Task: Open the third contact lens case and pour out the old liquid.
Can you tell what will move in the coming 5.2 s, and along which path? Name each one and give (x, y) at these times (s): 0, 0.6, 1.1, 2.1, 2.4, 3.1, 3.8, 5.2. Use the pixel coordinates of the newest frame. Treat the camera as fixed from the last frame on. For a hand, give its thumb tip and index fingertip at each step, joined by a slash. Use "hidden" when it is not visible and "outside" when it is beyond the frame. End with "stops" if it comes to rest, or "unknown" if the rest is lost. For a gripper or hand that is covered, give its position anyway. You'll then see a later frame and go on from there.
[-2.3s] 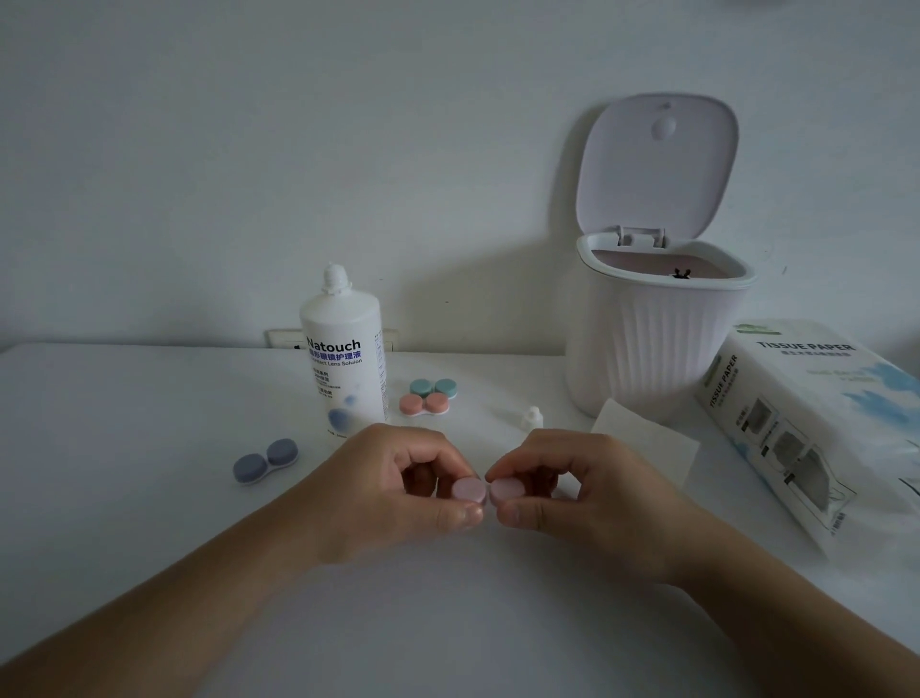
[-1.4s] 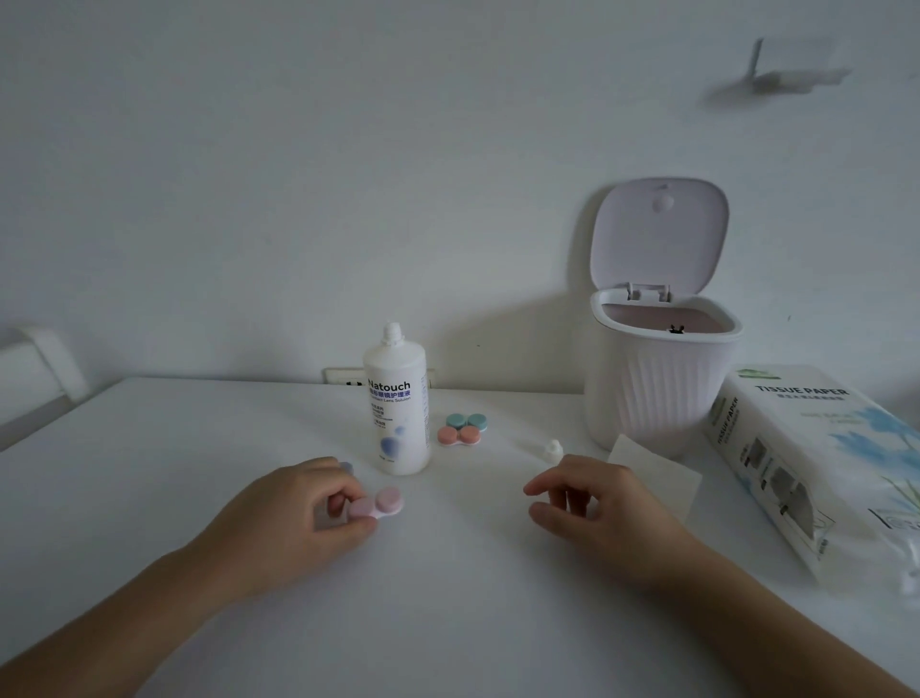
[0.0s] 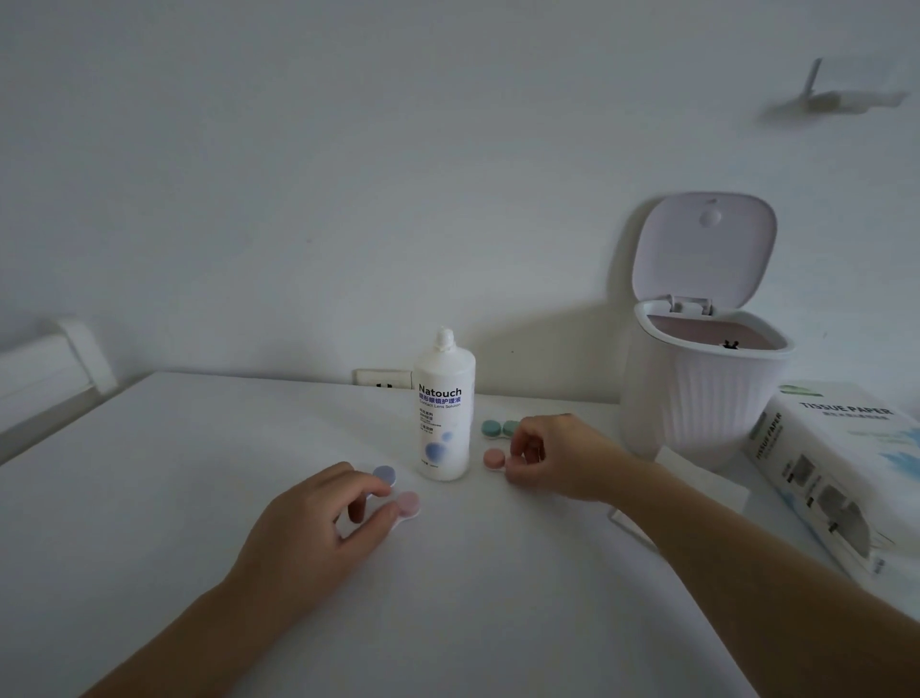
white contact lens case base: (505, 465) (576, 520) (574, 529) (578, 530) (575, 527) (578, 525) (573, 516) (572, 500)
coral lens case cap: (493, 458) (559, 513) (558, 523) (561, 523) (560, 520) (562, 519) (557, 511) (555, 496)
left hand: (410, 508)/(388, 512) (572, 539)/(561, 495) (558, 551)/(558, 529) (565, 548)/(562, 528) (564, 544)/(562, 527) (568, 548)/(567, 520) (558, 535)/(558, 519) (564, 522)/(557, 505)
right hand: (507, 466)/(523, 461) (581, 523)/(582, 514) (579, 537)/(585, 520) (578, 540)/(566, 511) (591, 543)/(567, 508) (579, 534)/(572, 525) (609, 466)/(589, 442) (581, 517)/(561, 492)

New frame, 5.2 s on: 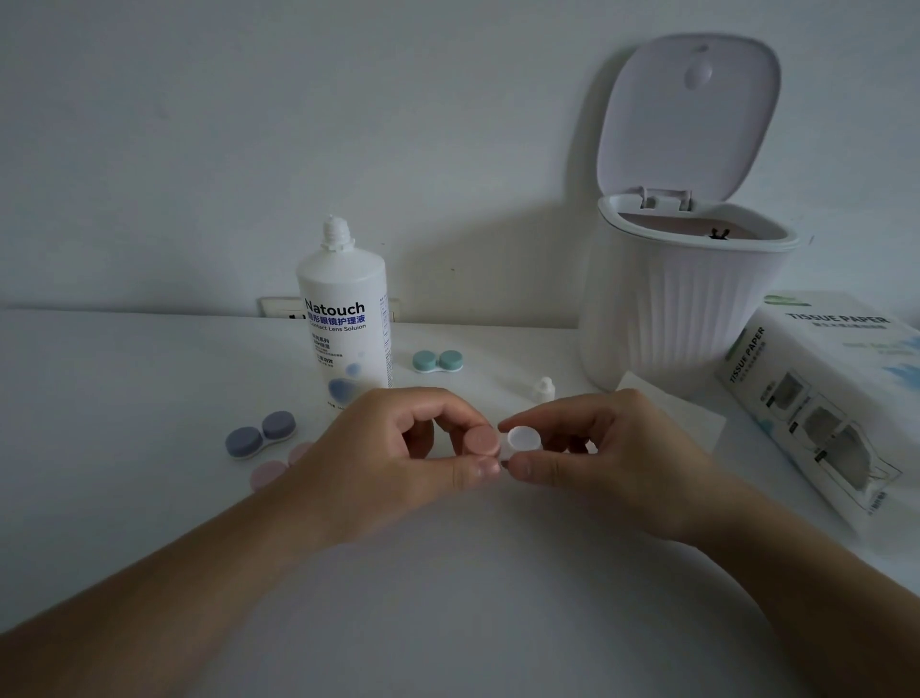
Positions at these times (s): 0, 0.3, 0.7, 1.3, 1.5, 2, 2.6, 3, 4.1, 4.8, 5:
white contact lens case base: (503, 445) (507, 443) (504, 439) (501, 430) (498, 454) (500, 473) (505, 456) (507, 454) (509, 444) (506, 449) (505, 451)
coral lens case cap: (482, 440) (484, 440) (481, 434) (480, 424) (476, 456) (476, 476) (482, 457) (485, 454) (485, 441) (483, 447) (482, 450)
left hand: (499, 471)/(490, 450) (496, 465)/(507, 423) (489, 452)/(495, 435) (498, 444)/(495, 426) (503, 478)/(474, 457) (508, 489)/(453, 487) (496, 489)/(487, 456) (496, 469)/(486, 444) (496, 465)/(489, 443) (510, 465)/(526, 436) (520, 485)/(518, 438)
right hand: (518, 465)/(496, 433) (512, 456)/(493, 436) (505, 456)/(496, 439) (506, 446)/(499, 430) (507, 472)/(497, 459) (506, 491)/(491, 471) (512, 474)/(499, 455) (519, 470)/(503, 454) (519, 461)/(502, 445) (515, 467)/(493, 442) (514, 470)/(493, 441)

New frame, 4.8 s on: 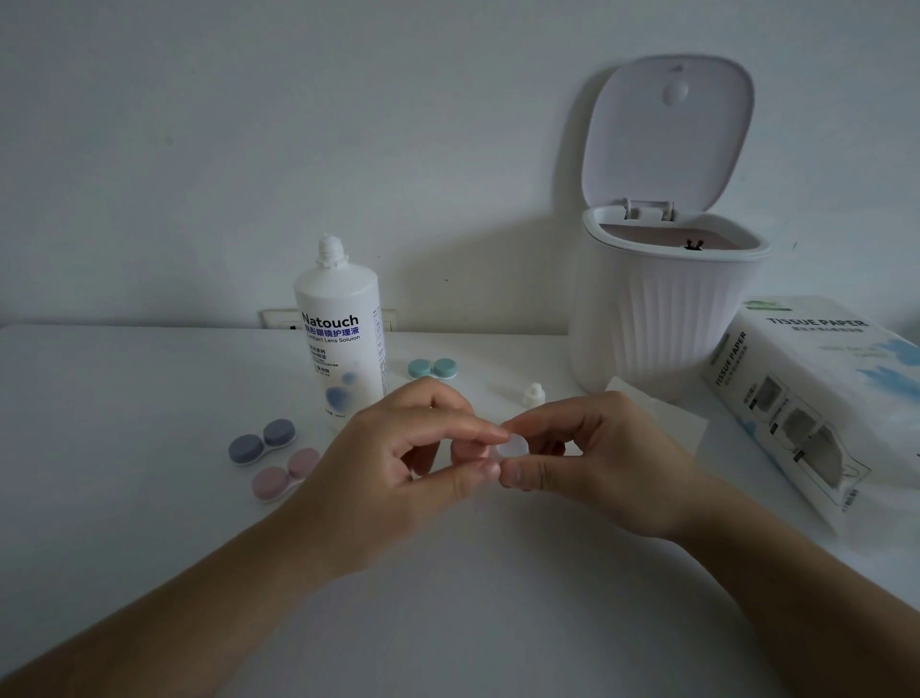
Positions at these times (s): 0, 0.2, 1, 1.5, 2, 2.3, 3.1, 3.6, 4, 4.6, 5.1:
white contact lens case base: (492, 452) (490, 454) (493, 451) (503, 441) (503, 440) (507, 435) (497, 444) (486, 433) (486, 435) (501, 394) (570, 234)
coral lens case cap: (469, 450) (467, 453) (450, 435) (442, 426) (445, 451) stops
white tissue sheet: (658, 417) (658, 417) (658, 417) (658, 417) (658, 417) (658, 417) (658, 417) (658, 417) (623, 456) (660, 452) (695, 449)
left hand: (494, 467)/(510, 439) (503, 485)/(503, 441) (459, 404)/(475, 385) (458, 433)/(448, 412) (463, 448)/(472, 413) (477, 467)/(474, 406) (489, 465)/(487, 443) (482, 448)/(472, 426) (476, 447)/(471, 427) (489, 403)/(490, 392) (561, 246)/(558, 228)
right hand: (499, 469)/(479, 446) (498, 472)/(479, 445) (499, 469)/(491, 445) (511, 457)/(500, 438) (516, 456)/(502, 437) (519, 452)/(504, 434) (519, 461)/(497, 419) (637, 395)/(670, 395) (623, 432)/(647, 436) (634, 409)/(625, 421) (638, 417)/(654, 443)

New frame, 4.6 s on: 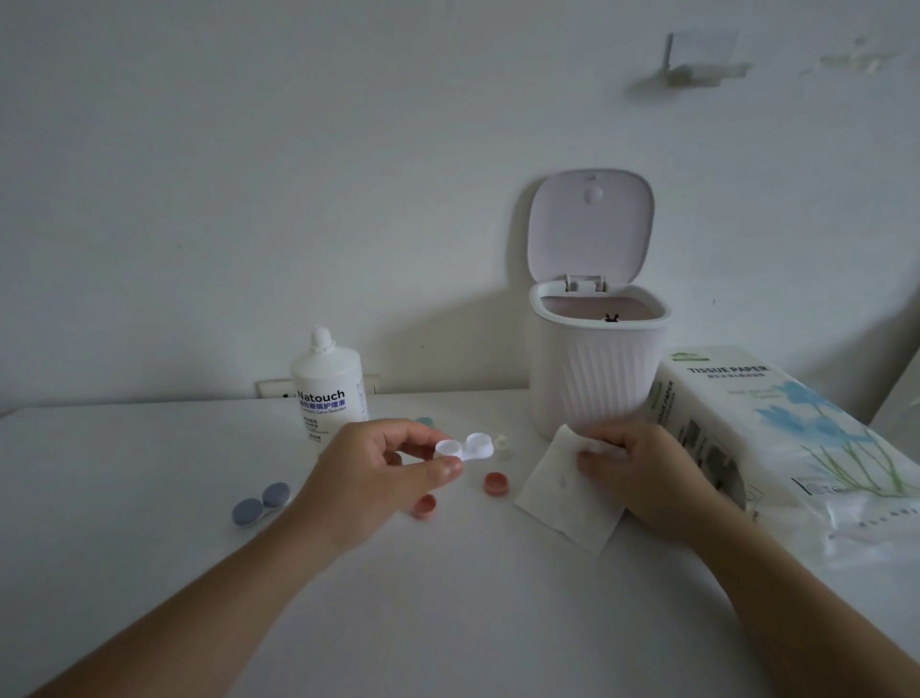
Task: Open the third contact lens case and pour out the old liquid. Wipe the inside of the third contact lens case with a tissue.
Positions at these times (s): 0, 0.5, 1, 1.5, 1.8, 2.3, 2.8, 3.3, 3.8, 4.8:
white contact lens case base: (464, 449) (512, 316) (557, 286) (570, 290) (571, 292) (573, 295) (526, 300) (522, 465) stops
white tissue sheet: (574, 489) (597, 485) (610, 481) (619, 482) (617, 483) (619, 483) (606, 475) (550, 442) (516, 484) (535, 508)
left hand: (455, 457)/(455, 448) (506, 326)/(503, 311) (540, 293)/(549, 275) (554, 275)/(561, 286) (539, 271)/(572, 278) (533, 273)/(563, 286) (523, 314)/(517, 304) (509, 484)/(513, 458) (509, 488)/(520, 453) (508, 474)/(516, 451)
right hand: (584, 453)/(577, 464) (588, 460)/(601, 481) (585, 459)/(592, 475) (582, 459)/(601, 477) (584, 460)/(608, 474) (584, 458)/(601, 480) (584, 451)/(597, 471) (569, 431)/(544, 423) (541, 467)/(543, 469) (526, 478)/(524, 505)

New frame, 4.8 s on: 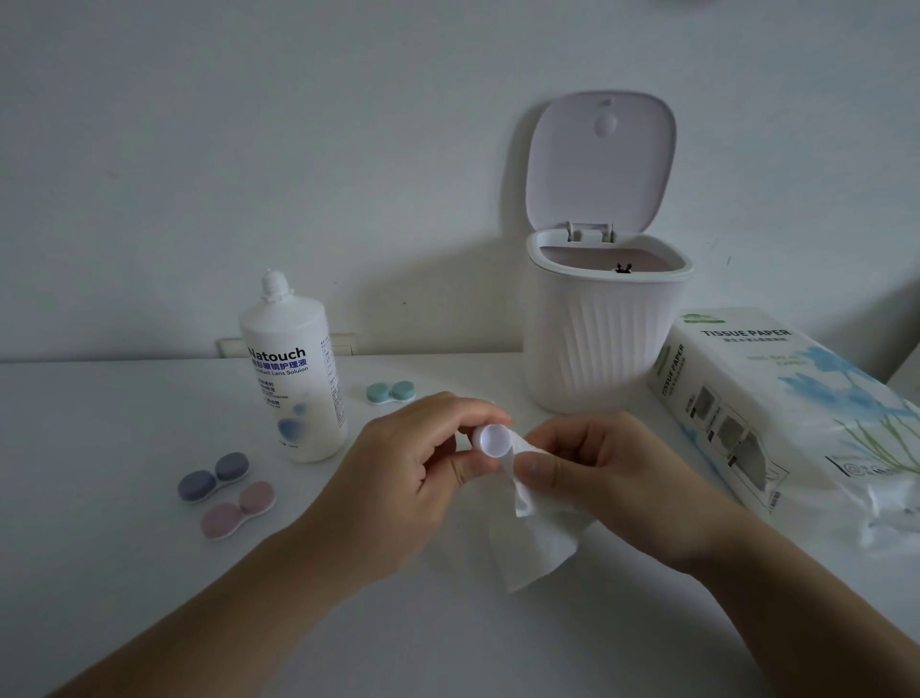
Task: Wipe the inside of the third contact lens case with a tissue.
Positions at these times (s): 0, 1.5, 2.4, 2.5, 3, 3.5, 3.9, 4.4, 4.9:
white contact lens case base: (507, 445) (488, 442) (507, 452) (504, 446) (506, 452) (500, 449) (480, 415) (475, 420) (474, 422)
white tissue sheet: (536, 515) (493, 417) (539, 433) (534, 432) (545, 437) (537, 432) (594, 390) (574, 470) (574, 470)
left hand: (496, 449)/(506, 422) (497, 434)/(488, 413) (524, 477)/(482, 445) (523, 471)/(484, 439) (527, 474)/(483, 457) (521, 470)/(484, 452) (483, 432)/(462, 412) (476, 436)/(464, 413) (477, 434)/(460, 421)
right hand: (518, 455)/(514, 484) (518, 438)/(504, 424) (530, 419)/(510, 449) (518, 420)/(511, 454) (522, 420)/(508, 456) (521, 421)/(508, 437) (602, 379)/(582, 349) (547, 460)/(532, 401) (487, 428)/(472, 411)

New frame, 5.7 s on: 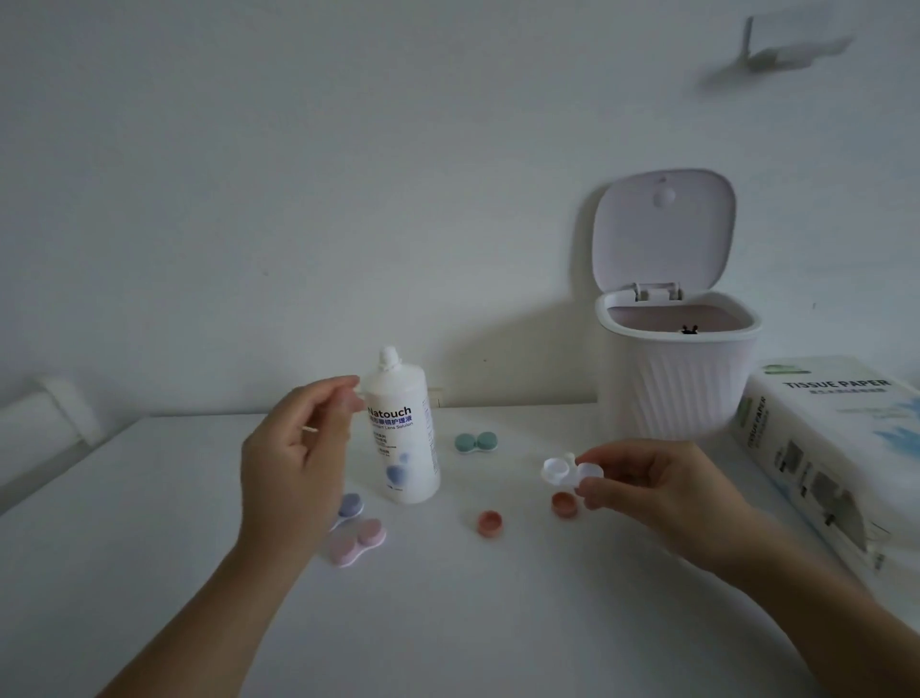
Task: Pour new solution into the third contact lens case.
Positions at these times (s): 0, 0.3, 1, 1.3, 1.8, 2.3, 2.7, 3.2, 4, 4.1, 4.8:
white contact lens case base: (572, 474) (570, 478) (566, 477) (566, 469) (562, 470) (560, 476) (561, 480) (557, 488) (554, 495) stops
white lens solution bottle: (401, 429) (401, 429) (421, 420) (448, 438) (453, 448) (460, 451) stops
left hand: (338, 399)/(359, 388) (398, 445)/(385, 392) (431, 442)/(419, 390) (450, 492)/(446, 415) (457, 498)/(453, 419) (452, 495)/(456, 419) (447, 490)/(455, 417) (447, 480)/(456, 413) (441, 459)/(453, 410) (435, 468)/(455, 413) (431, 473)/(456, 419)
right hand: (580, 485)/(570, 470) (577, 494)/(570, 486) (575, 491)/(566, 474) (583, 483)/(567, 460) (578, 485)/(563, 452) (570, 488)/(564, 469) (573, 490)/(569, 476) (568, 498)/(562, 477) (563, 506)/(558, 482) stops

